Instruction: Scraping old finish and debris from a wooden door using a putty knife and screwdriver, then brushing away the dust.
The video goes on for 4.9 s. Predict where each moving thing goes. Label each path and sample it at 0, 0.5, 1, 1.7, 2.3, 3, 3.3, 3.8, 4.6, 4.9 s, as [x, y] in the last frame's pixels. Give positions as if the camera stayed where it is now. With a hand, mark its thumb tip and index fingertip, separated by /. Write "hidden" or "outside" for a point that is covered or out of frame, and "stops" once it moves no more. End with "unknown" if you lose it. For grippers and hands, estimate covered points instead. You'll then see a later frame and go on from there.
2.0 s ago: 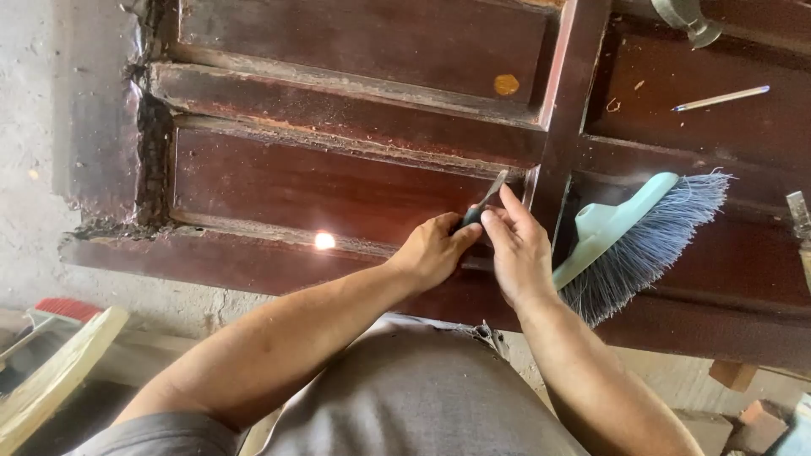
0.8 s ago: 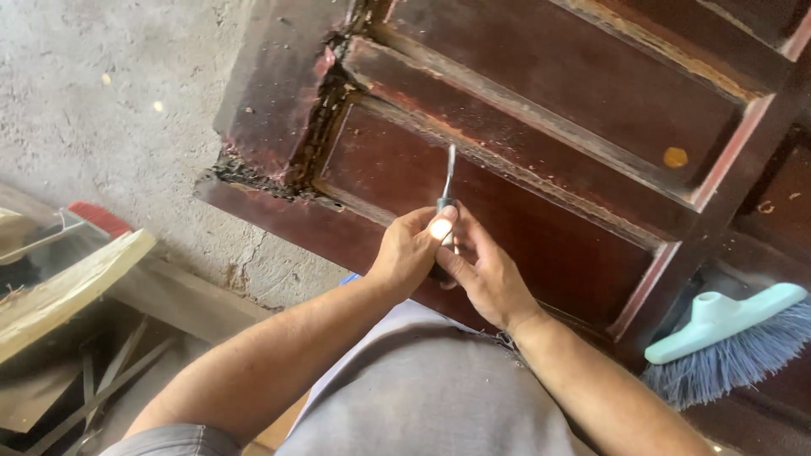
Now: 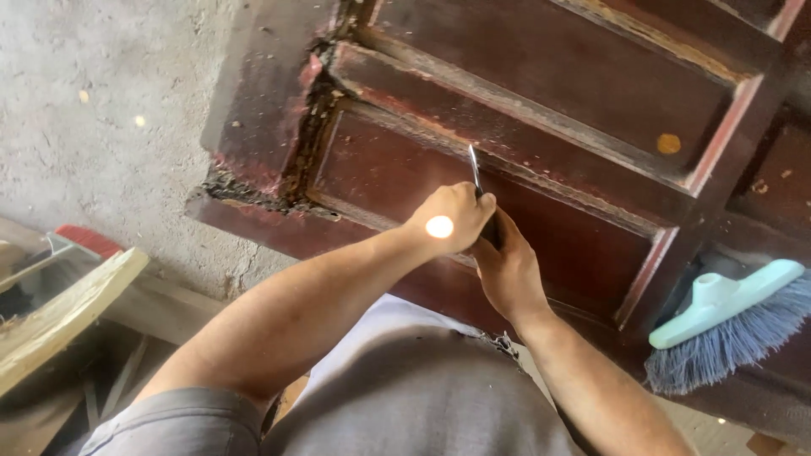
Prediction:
black-handled flat chisel: [483, 203] [567, 245] [592, 249] [578, 251] [636, 273] [610, 260] [650, 267] [630, 260] [655, 271] [628, 290]
left hand: [497, 193]/[474, 209] [573, 243]/[545, 255] [588, 253]/[560, 259] [594, 254]/[560, 265] [643, 269]/[602, 277] [631, 260]/[592, 274] [677, 269]/[630, 279] [650, 261]/[609, 274] [665, 280]/[628, 279] [649, 307]/[618, 299]
right hand: [474, 243]/[475, 217] [564, 285]/[554, 274] [582, 292]/[579, 271] [571, 287]/[579, 256] [629, 305]/[634, 274] [619, 292]/[620, 262] [649, 299]/[651, 269] [636, 297]/[638, 270] [642, 303]/[632, 286] [631, 314]/[622, 272]

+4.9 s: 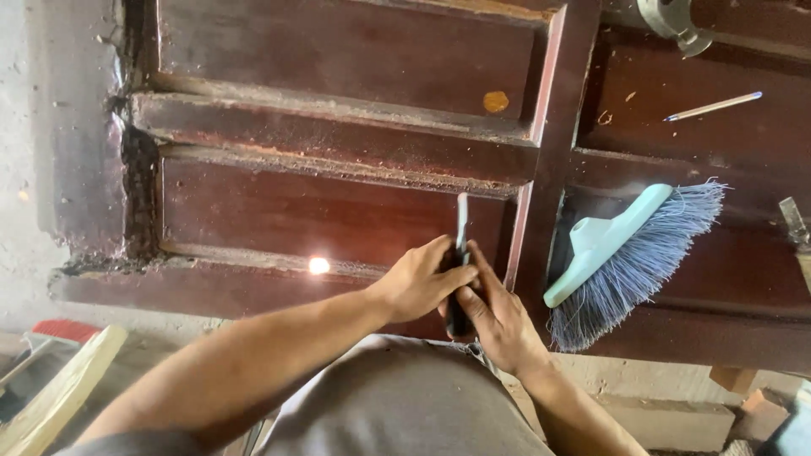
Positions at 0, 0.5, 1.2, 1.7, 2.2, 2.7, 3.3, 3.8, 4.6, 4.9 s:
black-handled flat chisel: [460, 262] [479, 235] [459, 218] [329, 217] [292, 226] [296, 213] [128, 226] [316, 248] [491, 248] [573, 224]
left hand: [478, 276]/[457, 273] [468, 262]/[479, 221] [434, 250]/[459, 207] [328, 241]/[333, 208] [299, 251]/[302, 214] [300, 229]/[304, 198] [144, 245]/[130, 213] [303, 274]/[302, 239] [476, 277]/[476, 233] [542, 249]/[555, 209]
right hand: [455, 288]/[461, 243] [483, 242]/[492, 224] [475, 233]/[480, 201] [344, 233]/[352, 196] [292, 241]/[308, 203] [309, 239]/[330, 193] [172, 250]/[181, 197] [389, 294]/[385, 259] [597, 304]/[633, 275] [594, 316]/[620, 277]

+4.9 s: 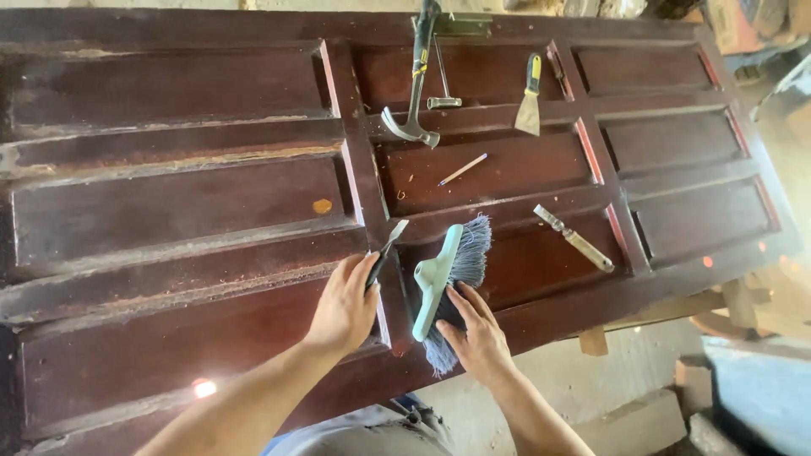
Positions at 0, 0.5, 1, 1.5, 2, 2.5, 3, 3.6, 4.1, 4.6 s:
black-handled flat chisel: [381, 258] [427, 220] [425, 233] [453, 247] [390, 296] stops
putty knife with black and yellow handle: [531, 95] [531, 95] [533, 109] [531, 111] [435, 283] [209, 399] [271, 306] [261, 296] [253, 299] [226, 313]
left hand: [373, 284]/[374, 255] [429, 253]/[428, 228] [433, 265]/[425, 238] [456, 277]/[441, 246] [334, 355]/[337, 323] [191, 422]/[187, 384] [239, 335]/[218, 311] [250, 317]/[215, 298] [243, 325]/[200, 304] [217, 326]/[166, 317]
right hand: [440, 323]/[449, 288] [540, 147]/[550, 144] [524, 123]/[540, 135] [552, 135]/[547, 128] [448, 284]/[436, 279] [231, 398]/[222, 362] [306, 308]/[291, 287] [285, 303]/[270, 287] [278, 304]/[268, 286] [254, 320]/[236, 303]

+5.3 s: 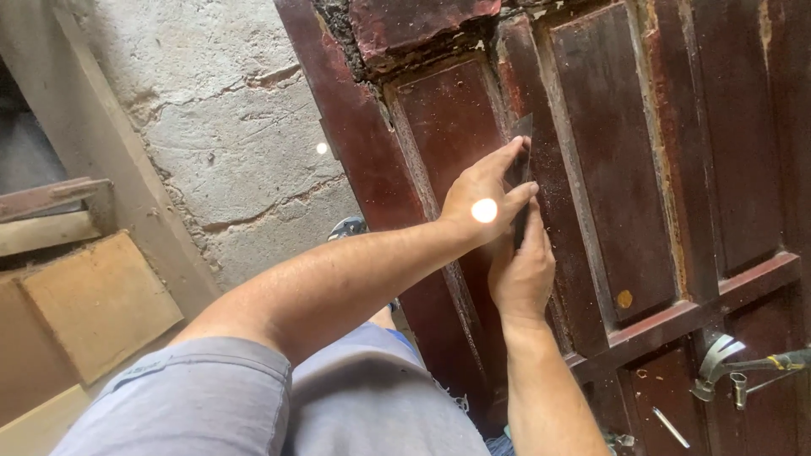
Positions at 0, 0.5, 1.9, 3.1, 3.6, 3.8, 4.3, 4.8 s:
putty knife with black and yellow handle: [522, 187] [534, 232] [568, 354] [529, 238] [578, 351] [578, 340] [526, 190] [551, 300]
left hand: [532, 188]/[520, 135] [543, 234]/[539, 188] [539, 360]/[559, 338] [497, 250]/[524, 229] [559, 352]/[561, 340] [555, 343]/[563, 329] [508, 206]/[519, 192] [532, 304]/[537, 295]
right hand: [512, 231]/[528, 200] [513, 273]/[545, 241] [587, 354]/[555, 372] [557, 218]/[521, 252] [608, 353]/[573, 360] [614, 337]/[573, 344] [549, 175]/[509, 203] [579, 294]/[540, 304]

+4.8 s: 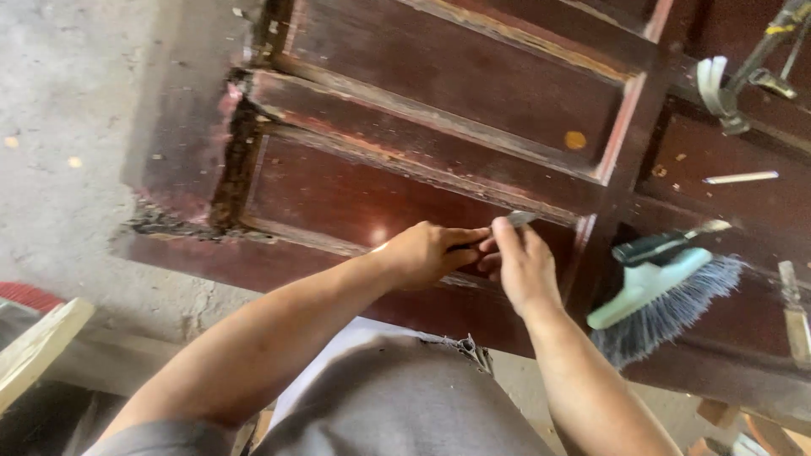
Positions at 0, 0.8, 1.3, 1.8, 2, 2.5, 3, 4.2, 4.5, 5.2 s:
putty knife with black and yellow handle: [487, 236] [451, 213] [379, 214] [536, 238] [529, 234] [373, 200] [492, 236] [271, 178] [276, 177] [373, 214]
left hand: [473, 256]/[480, 238] [447, 227]/[453, 208] [364, 237]/[374, 216] [521, 252]/[524, 233] [515, 248]/[513, 229] [361, 223]/[366, 195] [474, 254]/[478, 234] [278, 208]/[284, 180] [276, 234]/[259, 178] [311, 241]/[310, 238]
right hand: [494, 218]/[488, 242] [441, 194]/[450, 226] [356, 199]/[377, 233] [549, 227]/[544, 253] [543, 216]/[535, 235] [362, 192]/[377, 212] [497, 217]/[494, 243] [253, 153]/[288, 187] [239, 183]/[272, 225] [340, 224]/[344, 231]

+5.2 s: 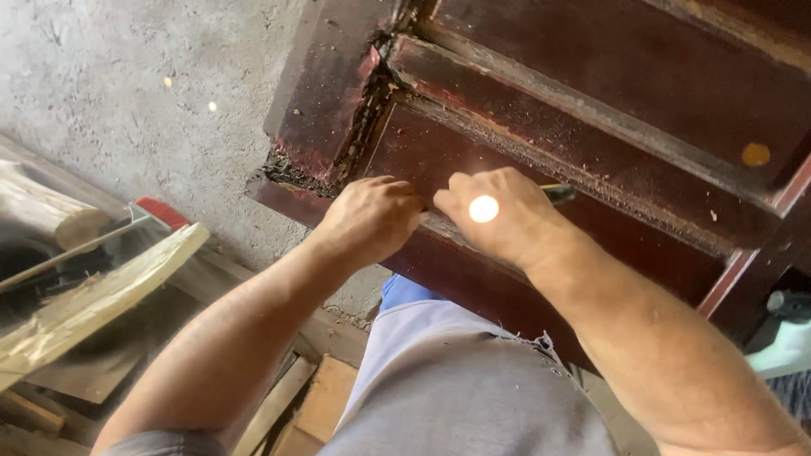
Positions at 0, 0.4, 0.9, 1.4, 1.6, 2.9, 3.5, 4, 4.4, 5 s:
putty knife with black and yellow handle: [492, 200] [498, 226] [686, 284] [697, 272] [671, 255] [572, 227] [448, 158] [538, 198] [543, 202] [385, 135]
left hand: [422, 216]/[419, 213] [459, 241]/[451, 233] [663, 326]/[642, 309] [693, 307]/[665, 304] [659, 289]/[646, 294] [587, 215]/[568, 201] [462, 150]/[446, 134] [562, 189]/[532, 165] [564, 192]/[533, 174] [404, 128]/[376, 119]
right hand: [457, 205]/[457, 212] [551, 237]/[555, 212] [645, 258]/[663, 248] [686, 238]/[682, 234] [669, 242]/[663, 231] [549, 248]/[557, 178] [439, 176]/[441, 117] [523, 204]/[507, 181] [525, 215]/[520, 175] [369, 141]/[360, 124]

